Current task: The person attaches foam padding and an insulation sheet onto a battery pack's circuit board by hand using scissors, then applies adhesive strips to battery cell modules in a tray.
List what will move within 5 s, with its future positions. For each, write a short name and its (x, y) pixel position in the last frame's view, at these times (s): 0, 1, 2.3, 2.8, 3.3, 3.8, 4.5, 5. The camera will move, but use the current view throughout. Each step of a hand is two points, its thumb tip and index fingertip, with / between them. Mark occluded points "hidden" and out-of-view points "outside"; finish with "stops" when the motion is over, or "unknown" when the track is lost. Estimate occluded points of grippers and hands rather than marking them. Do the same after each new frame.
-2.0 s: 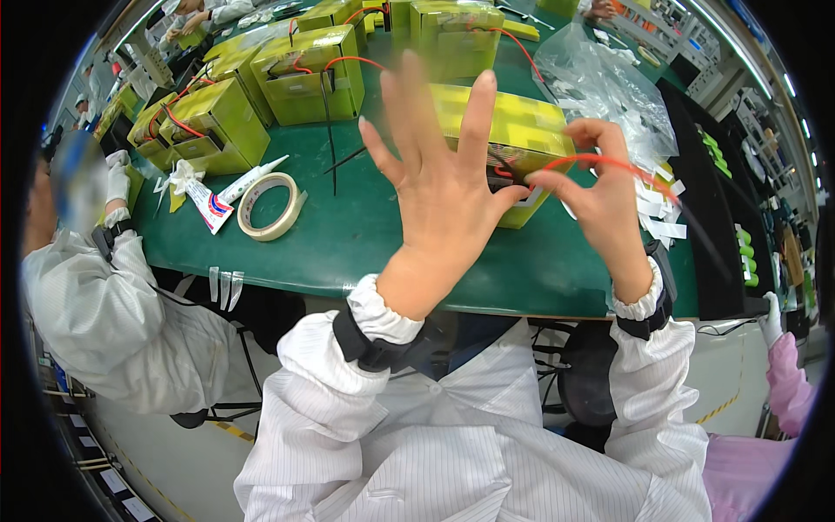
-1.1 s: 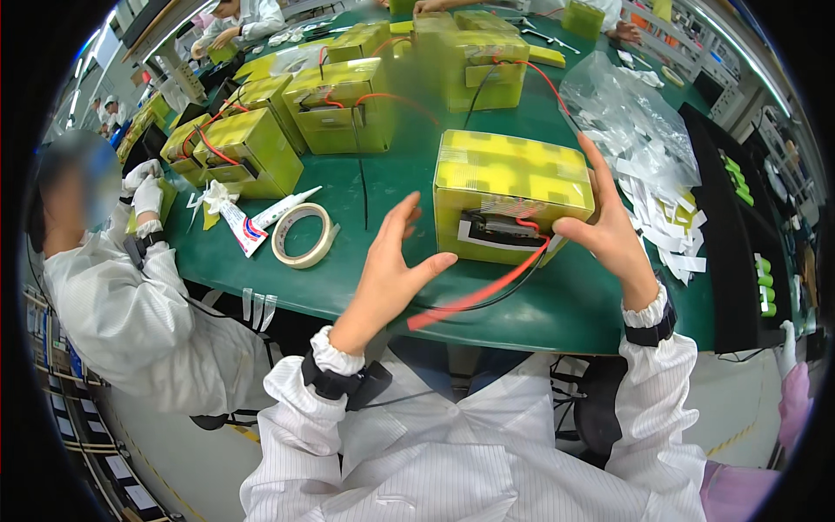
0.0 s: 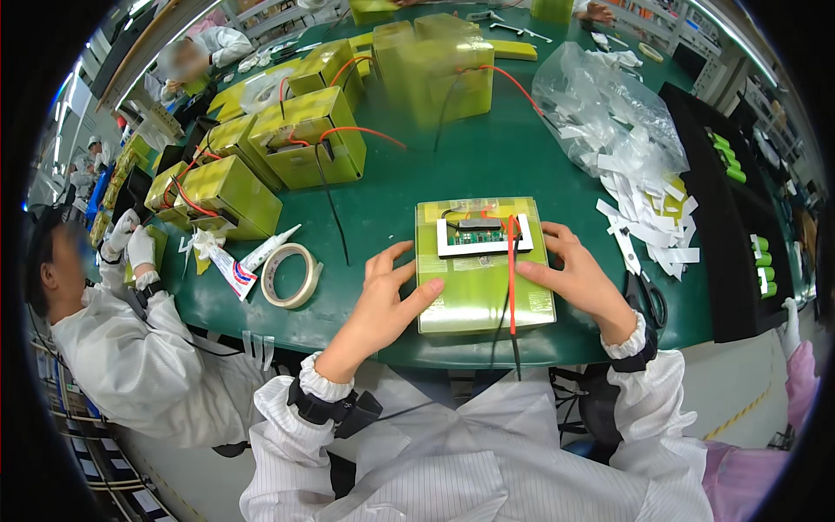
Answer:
left hand: (439, 289)/(424, 258) (523, 293)/(513, 236) (487, 210)/(500, 192) (457, 289)/(465, 249) (311, 231)/(411, 226) (444, 339)/(433, 290) (452, 338)/(436, 292) (460, 345)/(441, 290)
right hand: (522, 274)/(527, 237) (495, 190)/(522, 201) (590, 143)/(564, 173) (608, 169)/(569, 197) (501, 221)/(495, 216) (458, 221)/(461, 214) (510, 201)/(516, 192) (463, 221)/(461, 215)

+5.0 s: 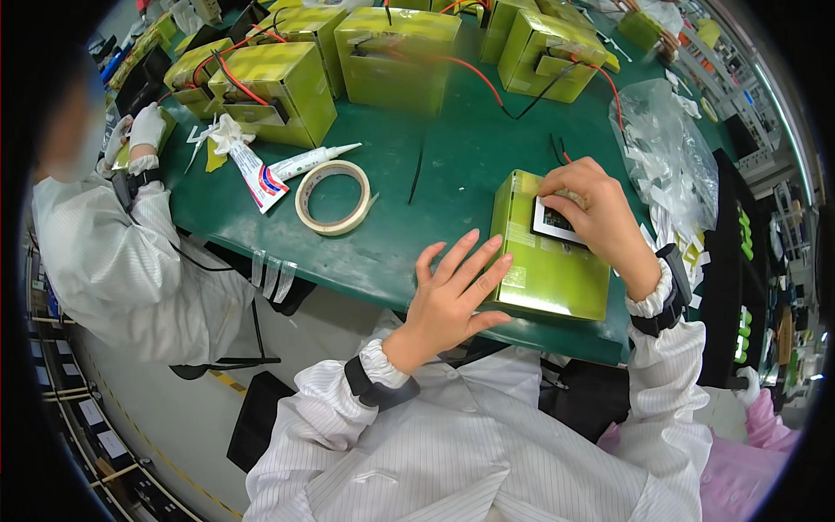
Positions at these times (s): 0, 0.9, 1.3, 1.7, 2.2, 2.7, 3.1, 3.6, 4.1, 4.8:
white U-shaped backing paper strip: (558, 234) (541, 215) (544, 218) (547, 212) (551, 207) (734, 216) hidden hidden hidden hidden
right hand: (551, 201)/(549, 194) (550, 231)/(556, 225) (550, 223)/(550, 222) (552, 224)/(551, 219) (556, 228)/(556, 226) (744, 197)/(746, 195) (757, 256)/(743, 225) (736, 437)/outside unknown

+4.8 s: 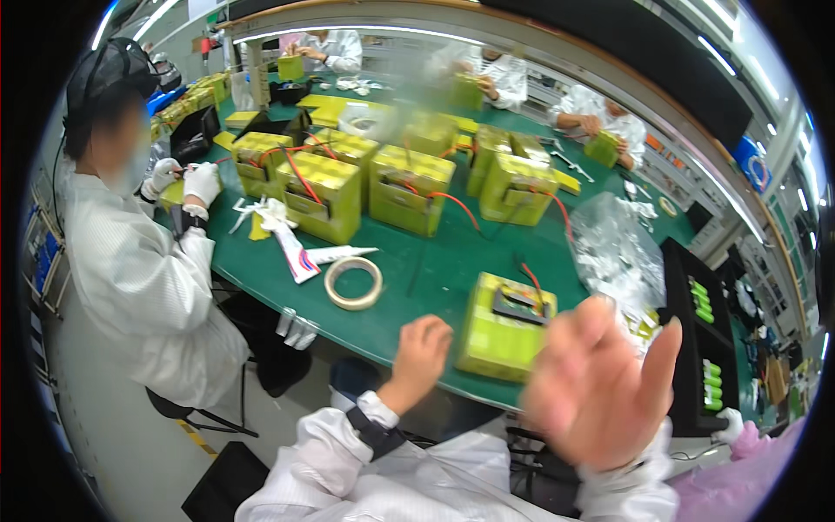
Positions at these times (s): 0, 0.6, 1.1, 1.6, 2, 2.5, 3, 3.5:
small yellow insulation sheet: hidden (440, 120) (440, 120) (440, 120) (441, 120) (437, 115) (517, 129) hidden
left hand: (454, 343)/(448, 326) (382, 69)/(383, 93) (404, 118)/(400, 110) (423, 137)/(435, 123) (429, 127)/(429, 126) (441, 106)/(433, 102) (513, 123)/(510, 123) (578, 305)/(594, 302)
right hand: (680, 318)/(597, 327) (619, 247)/(612, 263) (585, 336)/(576, 335) (644, 384)/(641, 387) (652, 413)/(648, 417) (645, 401)/(639, 405) (637, 331)/(635, 330) (615, 332)/(619, 316)

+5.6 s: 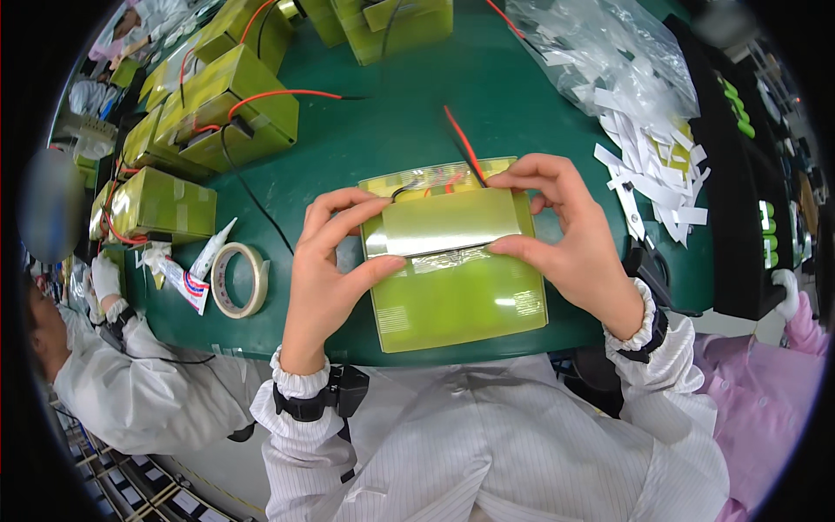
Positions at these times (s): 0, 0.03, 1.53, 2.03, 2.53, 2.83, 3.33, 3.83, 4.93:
left hand: (399, 264)/(385, 208) (399, 264)/(385, 207) (410, 272)/(389, 197) (506, 335)/(474, 232) (519, 340)/(477, 241) (521, 342)/(479, 243) (544, 332)/(498, 234) (512, 357)/(474, 244) (433, 342)/(394, 286)
right hand: (501, 246)/(519, 167) (500, 245)/(519, 169) (503, 246)/(513, 187) (506, 153)/(515, 156) (499, 183)/(488, 172) (500, 189)/(492, 173) (492, 183)/(483, 169) (528, 231)/(501, 176) (467, 219)/(398, 234)

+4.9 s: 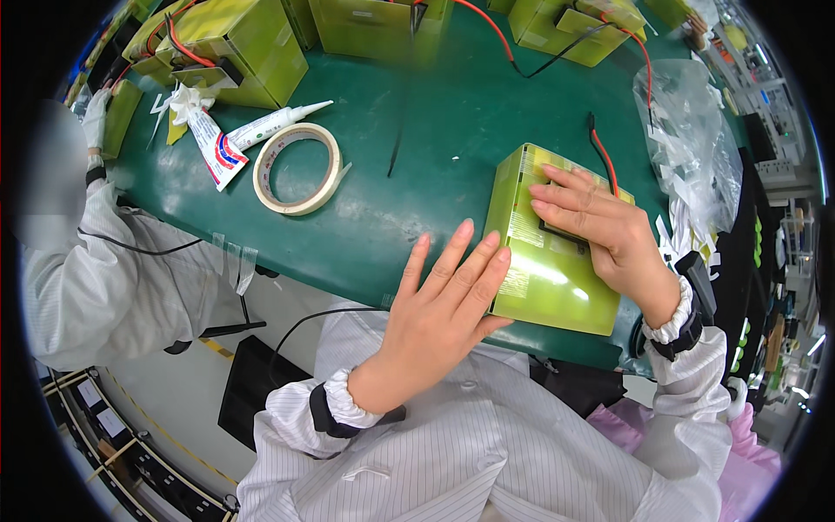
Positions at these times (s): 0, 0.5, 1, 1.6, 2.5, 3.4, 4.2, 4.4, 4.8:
yellow-green battery pack with red and black wires: (558, 240) (558, 240) (557, 237) (560, 237) (584, 183) (582, 182) (589, 190) stops
small yellow insulation sheet: (581, 215) (581, 215) (586, 215) (587, 217) (558, 233) (543, 225) (568, 233) stops
left hand: (502, 319)/(503, 250) (496, 317)/(501, 251) (523, 195)/(489, 173) (570, 209)/(492, 154) (407, 113)/(444, 89) (458, 109)/(510, 121) (484, 317)/(450, 318) (531, 327)/(524, 261) (589, 314)/(582, 232)
right hand: (585, 223)/(536, 206) (533, 149)/(536, 87) (674, 234)/(630, 230) (641, 239)/(605, 208) (721, 231)/(681, 190) (658, 202)/(617, 176) (626, 187)/(649, 107) (664, 156)/(638, 121) (648, 201)/(639, 145)

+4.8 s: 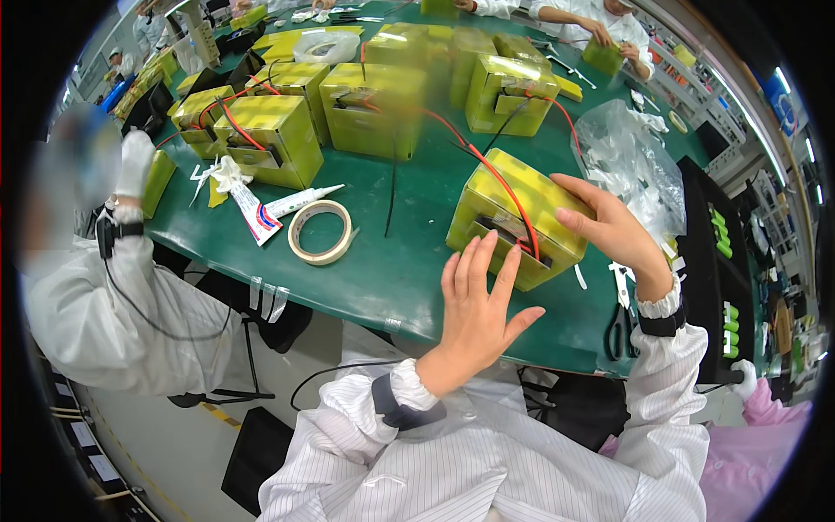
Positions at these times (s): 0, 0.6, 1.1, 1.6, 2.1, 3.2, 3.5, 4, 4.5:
yellow-green battery pack with red and black wires: (519, 219) (515, 223) (512, 225) (510, 222) (504, 222) (542, 218) (542, 218) (534, 211) (536, 168)
small yellow insulation sheet: (509, 252) (496, 250) (498, 244) (495, 241) (501, 251) (502, 249) (502, 249) hidden hidden
left hand: (540, 310)/(516, 247) (536, 298)/(516, 252) (526, 295)/(520, 253) (516, 285)/(520, 255) (481, 332)/(479, 291) (511, 376)/(493, 371) (520, 356)/(502, 349) (504, 311)/(488, 274) (498, 237)/(478, 205)
right hand: (557, 213)/(554, 182) (558, 226)/(557, 185) (546, 254)/(554, 177) (535, 259)/(556, 168) (517, 249)/(523, 152) (697, 323)/(696, 286) (673, 223)/(669, 217) (611, 183)/(621, 176) (615, 190)/(619, 180)

